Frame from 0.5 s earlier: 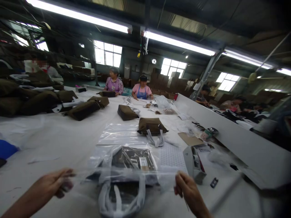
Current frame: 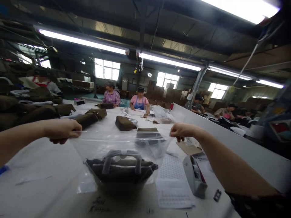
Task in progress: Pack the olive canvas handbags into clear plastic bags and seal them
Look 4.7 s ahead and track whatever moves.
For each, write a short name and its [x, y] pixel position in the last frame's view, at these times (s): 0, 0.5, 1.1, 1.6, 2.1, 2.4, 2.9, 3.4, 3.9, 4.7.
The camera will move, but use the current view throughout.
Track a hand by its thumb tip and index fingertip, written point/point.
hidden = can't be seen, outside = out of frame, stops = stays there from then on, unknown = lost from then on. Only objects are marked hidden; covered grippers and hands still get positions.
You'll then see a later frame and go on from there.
olive canvas handbag: [121, 173] [114, 180] [117, 166] [119, 164] [125, 162] [125, 162] [125, 162] [125, 162] [125, 162] [117, 170]
clear plastic bag: [122, 160] [113, 166] [116, 153] [117, 176] [124, 170] [124, 170] [124, 170] [124, 170] [124, 170] [117, 172]
small white sticker: hidden hidden hidden hidden hidden hidden hidden hidden [172, 186] [123, 145]
left hand: [84, 135]/[77, 137] [66, 129]/[69, 122] [85, 130]/[87, 134] [91, 179]/[89, 192] [106, 164]/[107, 166] [157, 165]/[156, 166] [163, 183]/[161, 181] [171, 181]/[171, 181] [167, 179]/[167, 182] [96, 150]/[97, 150]
right hand: [170, 138]/[174, 139] [163, 145]/[157, 134] [150, 130]/[151, 133] [146, 172]/[147, 181] [173, 186]/[169, 186] [192, 205]/[190, 206] [187, 206]/[184, 200] [170, 188]/[170, 186] [172, 187]/[173, 189] [123, 145]/[125, 148]

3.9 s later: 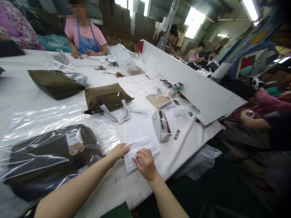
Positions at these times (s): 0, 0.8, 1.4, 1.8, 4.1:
olive canvas handbag: [52, 160] [40, 178] [50, 169] [42, 178] hidden
clear plastic bag: [52, 170] [40, 181] [50, 172] [42, 179] hidden
small white sticker: [136, 157] [6, 151] [15, 148] [26, 144] hidden
left hand: [131, 149]/[132, 148] outside outside outside unknown
right hand: [135, 159]/[136, 160] outside/[21, 152] [4, 148]/[31, 143] [18, 144]/[38, 143] unknown

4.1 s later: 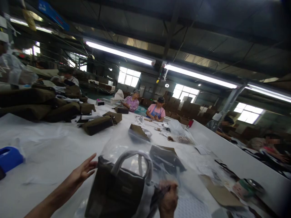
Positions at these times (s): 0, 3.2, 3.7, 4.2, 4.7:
clear plastic bag: hidden hidden hidden [130, 210] [123, 212]
strip of clear tape: hidden hidden outside outside [128, 190]

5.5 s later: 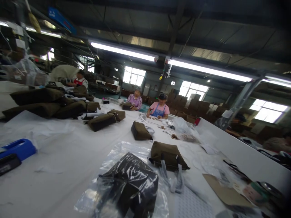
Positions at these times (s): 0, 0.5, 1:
clear plastic bag: [122, 204] [124, 204] outside

